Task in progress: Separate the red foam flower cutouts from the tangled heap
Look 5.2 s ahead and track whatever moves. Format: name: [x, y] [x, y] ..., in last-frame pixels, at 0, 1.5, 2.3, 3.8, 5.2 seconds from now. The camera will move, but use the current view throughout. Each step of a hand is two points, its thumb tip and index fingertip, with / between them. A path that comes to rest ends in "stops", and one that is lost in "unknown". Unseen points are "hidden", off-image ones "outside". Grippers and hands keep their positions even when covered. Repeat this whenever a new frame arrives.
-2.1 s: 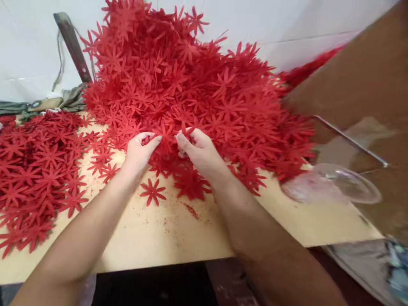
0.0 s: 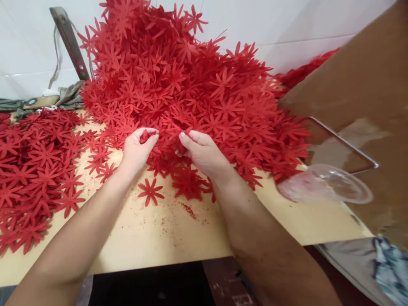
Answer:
small stack of red foam flower cutouts: [169, 136] [166, 138] [167, 137] [176, 131] [161, 130]
left hand: [158, 137]/[157, 134] [155, 133]/[152, 132] [159, 134]/[157, 135] [171, 135]/[170, 138] [154, 130]/[151, 136]
right hand: [177, 132]/[178, 145] [169, 139]/[179, 148] [177, 135]/[181, 147] [177, 127]/[186, 147] [174, 135]/[182, 136]

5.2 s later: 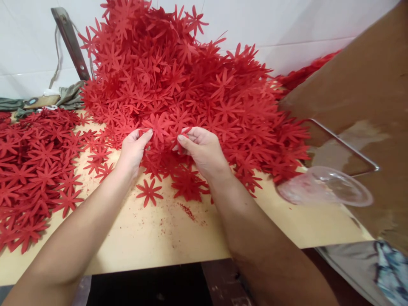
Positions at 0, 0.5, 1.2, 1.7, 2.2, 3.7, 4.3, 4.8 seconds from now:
small stack of red foam flower cutouts: [161, 130] [163, 131] [171, 134] [173, 134] [177, 129] [179, 128] [160, 142] [168, 139]
left hand: [153, 130]/[150, 136] [155, 131]/[151, 135] [169, 138]/[162, 140] [171, 136]/[162, 143] [162, 130]/[153, 142] [177, 142]/[174, 133] [152, 127]/[160, 129] [165, 137]/[163, 137]
right hand: [173, 135]/[181, 136] [173, 135]/[181, 139] [165, 145]/[179, 139] [180, 134]/[174, 137] [186, 123]/[191, 133] [176, 133]/[184, 150] [156, 150]/[163, 137] [168, 140]/[169, 137]

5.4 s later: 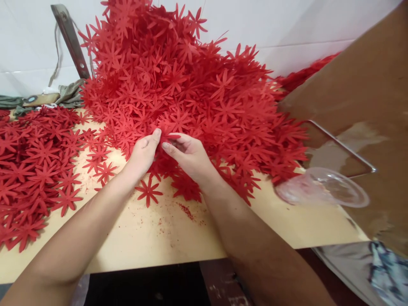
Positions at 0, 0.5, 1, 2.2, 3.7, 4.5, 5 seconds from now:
small stack of red foam flower cutouts: [165, 136] [175, 127] [169, 133] [182, 132] [163, 135] [168, 135] [169, 132]
left hand: [163, 126]/[160, 150] [159, 133]/[158, 128] [170, 133]/[164, 143] [161, 135]/[159, 136] [153, 127]/[150, 137] [162, 134]/[160, 138] [167, 133]/[157, 147]
right hand: [161, 146]/[162, 140] [178, 129]/[180, 137] [165, 140]/[172, 152] [188, 123]/[193, 130] [168, 145]/[175, 140] [180, 134]/[173, 132] [169, 136]/[170, 149]

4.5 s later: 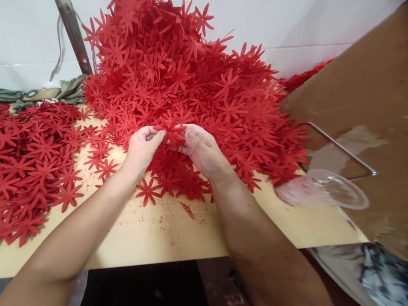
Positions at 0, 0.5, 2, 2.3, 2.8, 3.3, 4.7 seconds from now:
small stack of red foam flower cutouts: [171, 133] [173, 130] [182, 134] [177, 138] [176, 136] [172, 135] [174, 132]
left hand: [165, 131]/[163, 135] [170, 131]/[159, 145] [169, 140]/[164, 138] [171, 140]/[168, 137] [168, 140]/[166, 141] [172, 138]/[160, 147] [172, 136]/[171, 142]
right hand: [185, 132]/[176, 130] [172, 134]/[173, 147] [191, 125]/[191, 127] [178, 134]/[182, 131] [185, 128]/[186, 128] [168, 144]/[170, 139] [172, 135]/[180, 135]

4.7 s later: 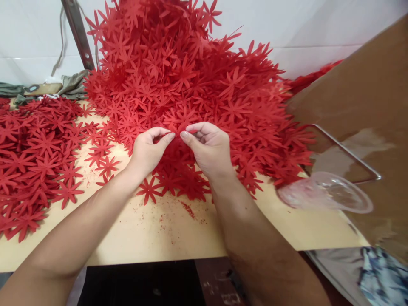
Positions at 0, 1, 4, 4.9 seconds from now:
clump of red foam flower cutouts: hidden hidden [178, 151] [155, 141]
left hand: [175, 134]/[174, 140] [170, 131]/[166, 130] [179, 129]/[179, 135] [133, 109]/[167, 99]
right hand: [176, 133]/[184, 133] [191, 124]/[199, 129] [168, 154]/[168, 150] [152, 116]/[141, 109]

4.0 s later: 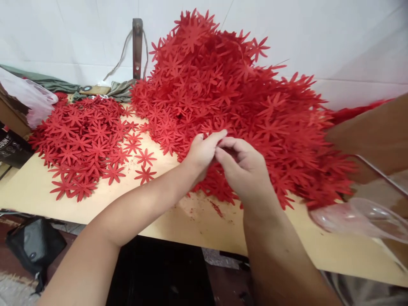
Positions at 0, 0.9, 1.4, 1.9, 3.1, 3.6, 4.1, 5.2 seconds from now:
clump of red foam flower cutouts: [224, 150] [202, 139] hidden hidden hidden hidden hidden [221, 150]
left hand: [227, 132]/[227, 137] [189, 110]/[220, 106] unknown
right hand: [217, 150]/[215, 147] [215, 116]/[193, 112] unknown

